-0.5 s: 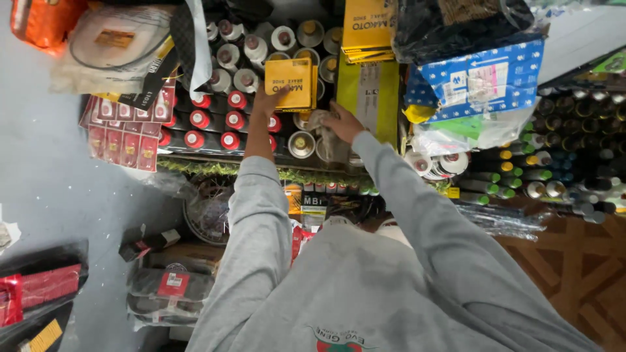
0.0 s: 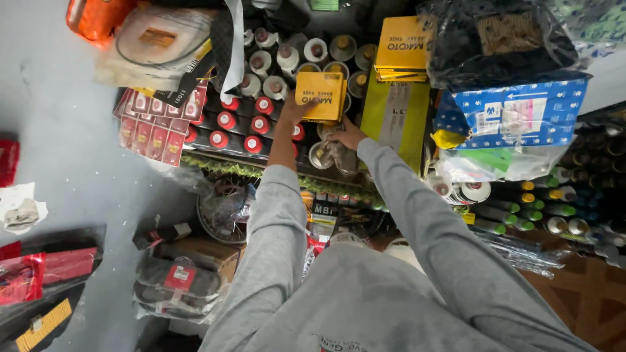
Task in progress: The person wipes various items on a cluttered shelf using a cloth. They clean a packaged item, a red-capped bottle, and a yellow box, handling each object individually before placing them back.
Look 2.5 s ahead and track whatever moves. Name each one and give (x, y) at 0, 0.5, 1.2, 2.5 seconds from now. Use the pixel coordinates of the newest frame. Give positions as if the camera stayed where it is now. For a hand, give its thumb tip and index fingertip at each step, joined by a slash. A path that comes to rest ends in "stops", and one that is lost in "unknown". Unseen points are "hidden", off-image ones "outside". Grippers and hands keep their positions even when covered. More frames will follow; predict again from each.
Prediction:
grey-beige wiping cloth: (339, 152) (342, 153) (431, 210) (475, 174)
left hand: (326, 98)/(313, 90) (326, 97)/(309, 89) (322, 151)/(317, 134) (327, 154)/(321, 151)
right hand: (325, 134)/(340, 113) (325, 136)/(339, 113) (437, 194)/(423, 194) (474, 178)/(492, 184)

